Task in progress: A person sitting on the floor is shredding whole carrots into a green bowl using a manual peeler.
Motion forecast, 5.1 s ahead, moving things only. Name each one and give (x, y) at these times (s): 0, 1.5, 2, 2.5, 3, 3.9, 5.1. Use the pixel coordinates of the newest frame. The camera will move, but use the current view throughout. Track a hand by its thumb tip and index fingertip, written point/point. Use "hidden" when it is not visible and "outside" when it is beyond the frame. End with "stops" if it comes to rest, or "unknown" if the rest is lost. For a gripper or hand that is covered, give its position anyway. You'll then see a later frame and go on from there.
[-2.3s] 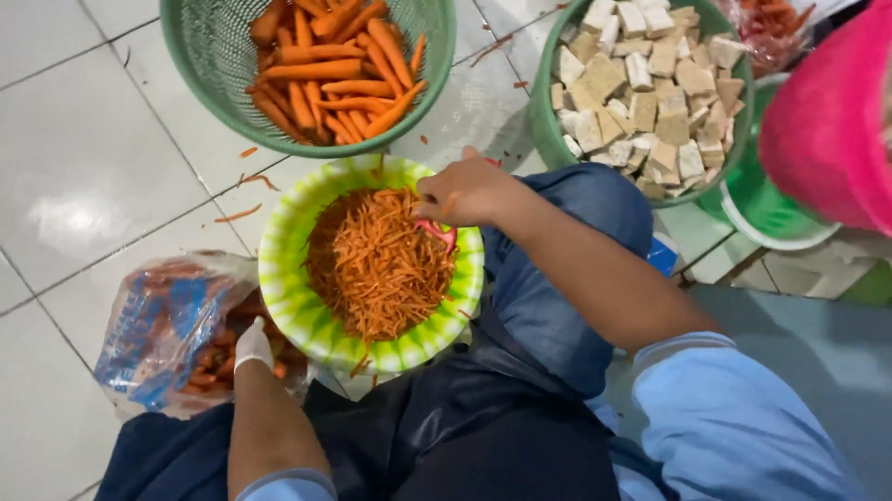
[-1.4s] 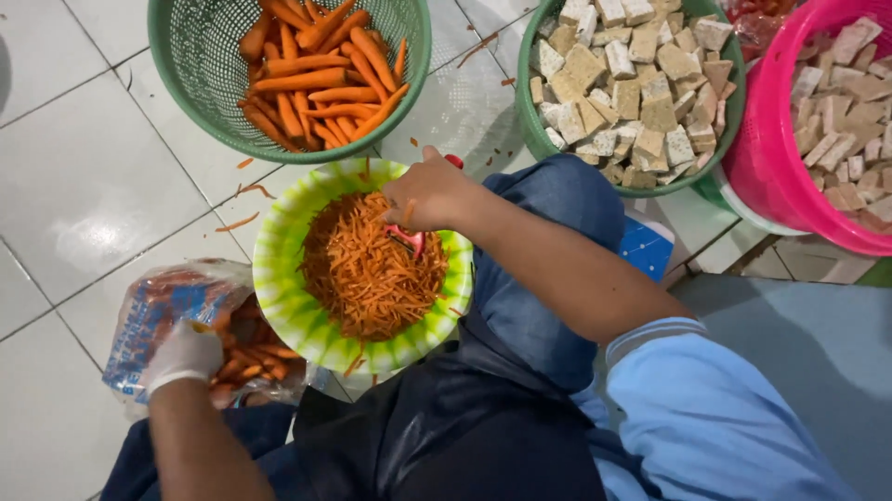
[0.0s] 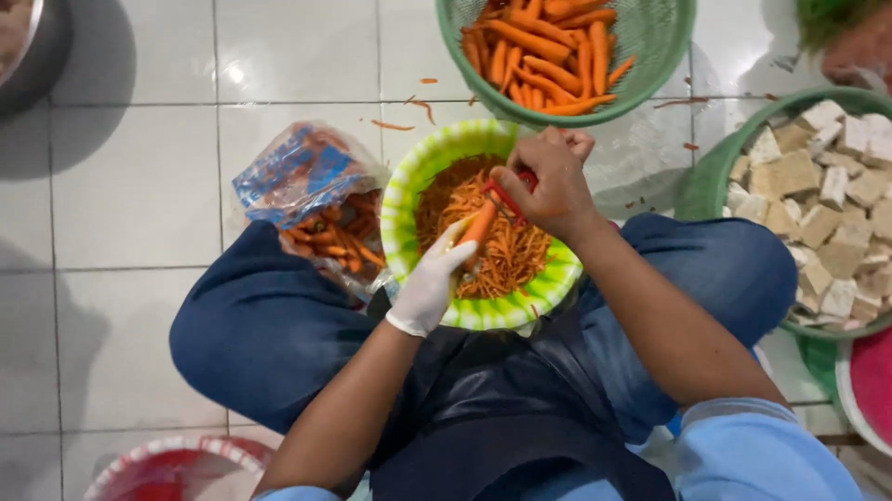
red peeler: (513, 192) (533, 207) (541, 209) (529, 185) (513, 190) (494, 194) (521, 186)
long tapered carrot: (475, 234) (455, 214) (456, 208) (461, 212) (470, 236) (466, 248) (467, 224)
left hand: (473, 245)/(475, 217) (439, 244)/(448, 219) (446, 242)/(450, 212) (456, 246)/(451, 214) (475, 257)/(472, 223) (478, 271)/(468, 234) (464, 249)/(463, 222)
right hand: (492, 174)/(513, 177) (511, 187)/(527, 191) (512, 188)/(536, 195) (505, 160)/(537, 173) (486, 184)/(517, 182) (455, 206)/(490, 200) (486, 166)/(519, 172)

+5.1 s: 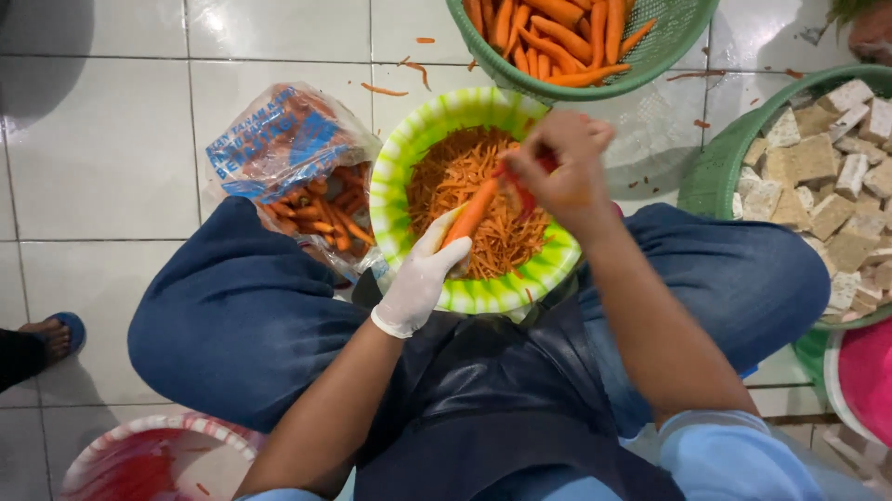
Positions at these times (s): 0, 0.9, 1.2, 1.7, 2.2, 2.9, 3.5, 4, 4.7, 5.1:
red peeler: (532, 175) (513, 167) (577, 140) (539, 145) (498, 185) (494, 191) (537, 167) (563, 144) (555, 159) (550, 153)
long tapered carrot: (472, 213) (464, 219) (470, 193) (469, 201) (459, 219) (455, 226) (468, 209) stops
right hand: (495, 152)/(531, 159) (468, 164)/(507, 166) (540, 116)/(571, 127) (484, 137)/(527, 142) (451, 182)/(491, 183) (449, 185)/(488, 187) (493, 158)/(525, 159) (511, 127)/(552, 135) (505, 142)/(543, 154) (500, 138)/(541, 150)

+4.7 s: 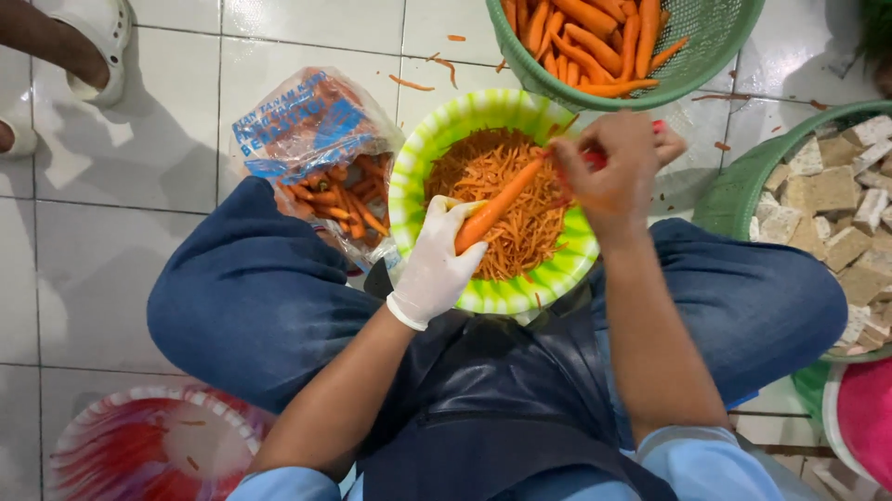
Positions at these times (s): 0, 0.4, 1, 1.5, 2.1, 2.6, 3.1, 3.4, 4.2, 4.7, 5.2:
red peeler: (588, 160) (583, 153) (526, 186) (588, 162) (617, 150) (553, 171) (616, 139) (547, 199) (547, 206) (561, 166) (555, 169)
long tapered carrot: (500, 202) (499, 202) (495, 190) (504, 192) (501, 187) (499, 191) (500, 191) (451, 173) (502, 213) stops
left hand: (488, 246)/(486, 207) (483, 241)/(478, 208) (486, 236)/(479, 194) (485, 237)/(479, 200) (479, 228)/(471, 200) (486, 234)/(477, 201) (482, 232)/(473, 202) (478, 211)/(472, 188) (487, 235)/(482, 226) (486, 243)/(481, 231) (488, 243)/(480, 227)
right hand: (539, 138)/(576, 153) (535, 133)/(574, 149) (481, 168)/(519, 177) (549, 133)/(579, 151) (580, 114)/(615, 136) (496, 153)/(540, 166) (581, 103)/(614, 131) (545, 158)/(530, 174) (524, 163)/(526, 162) (518, 150)/(564, 158) (510, 157)/(554, 170)

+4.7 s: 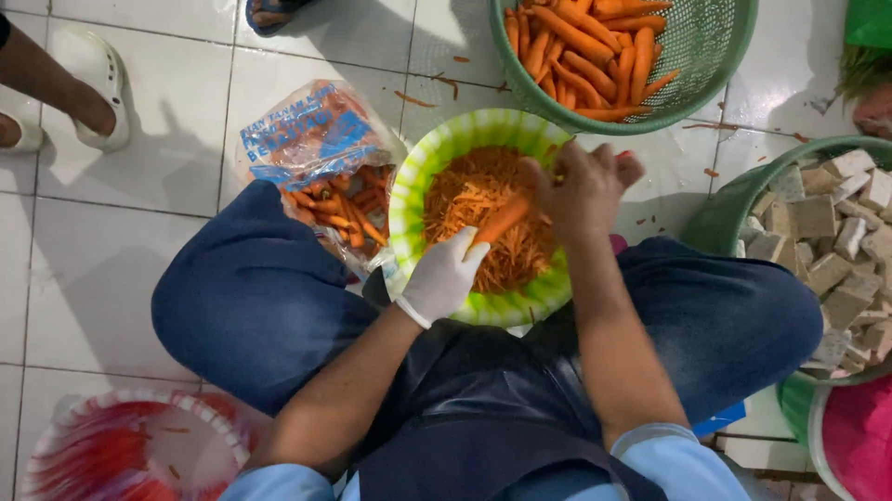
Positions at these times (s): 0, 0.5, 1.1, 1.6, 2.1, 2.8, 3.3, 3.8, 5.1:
red peeler: (560, 180) (555, 182) (557, 179) (554, 184) (537, 201) (525, 202) (533, 205) (561, 194) (553, 185)
right hand: (520, 162)/(563, 172) (512, 169)/(554, 183) (514, 152)/(550, 174) (514, 161)/(549, 183) (498, 174)/(535, 193) (485, 177)/(522, 196) (498, 179)/(532, 196) (519, 167)/(556, 183) (522, 153)/(556, 158)

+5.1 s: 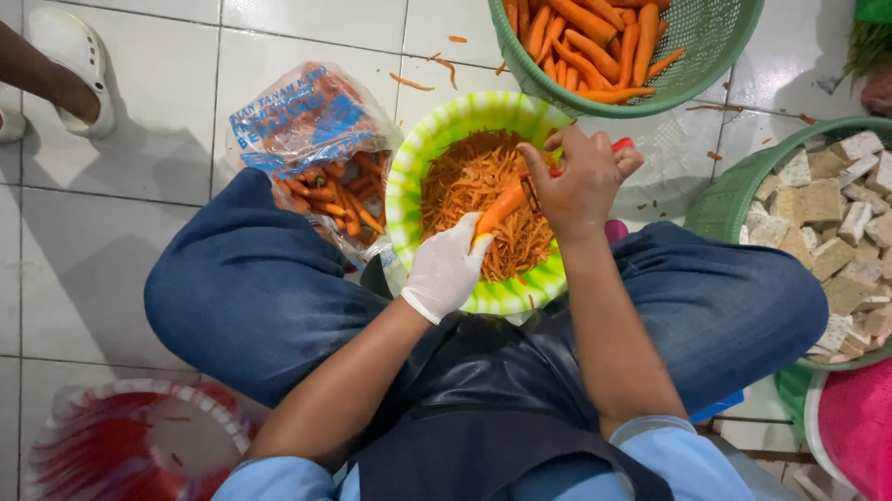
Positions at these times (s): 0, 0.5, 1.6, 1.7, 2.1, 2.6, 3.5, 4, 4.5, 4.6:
red peeler: (552, 175) (581, 167) (554, 170) (573, 168) (522, 192) (536, 190) (517, 256) (529, 184) (571, 178) (565, 177)
long tapered carrot: (499, 209) (490, 208) (496, 213) (496, 214) (485, 223) (493, 214) (476, 200) (463, 197) outside outside
left hand: (487, 237)/(481, 217) (484, 240)/(481, 225) (487, 242)/(483, 222) (488, 242)/(483, 222) (488, 239)/(483, 219) (486, 238)/(480, 218) (466, 215)/(487, 224) (457, 207)/(471, 221) (453, 37)/(473, 35) (417, 42)/(428, 46)
right hand: (520, 143)/(555, 148) (568, 124)/(591, 138) (517, 141)/(545, 146) (537, 133)/(566, 142) (486, 160)/(509, 166) (501, 159)/(520, 167) (491, 230)/(510, 246) (527, 174)/(523, 165) (574, 186)/(576, 165) (570, 184)/(569, 164)

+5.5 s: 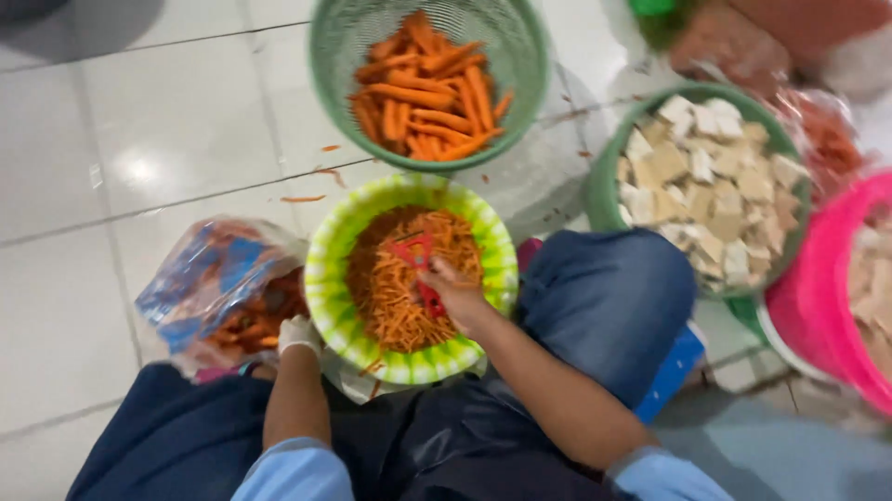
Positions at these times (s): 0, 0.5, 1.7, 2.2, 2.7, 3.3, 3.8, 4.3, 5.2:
red peeler: (422, 269) (416, 260) (399, 208) (417, 248) (397, 277) (393, 276) (421, 218) (428, 219) (441, 198)
thick carrot: hidden (257, 300) (364, 289) (367, 291) (371, 294) (368, 296) (377, 287) (367, 289) (386, 271)
left hand: (318, 343)/(312, 324) (263, 298)/(258, 300) (357, 310)/(369, 329) (365, 310)/(377, 313) (373, 317)/(383, 317) (372, 314)/(383, 311) (373, 317)/(384, 306) (364, 309)/(380, 295) (387, 305)/(381, 274)
right hand: (420, 275)/(420, 260) (416, 274)/(410, 258) (428, 207)/(415, 208) (409, 234)/(436, 235) (369, 285)/(397, 261) (369, 296)/(395, 258) (399, 221)/(427, 189) (404, 213)/(440, 203) (404, 199)/(444, 187)

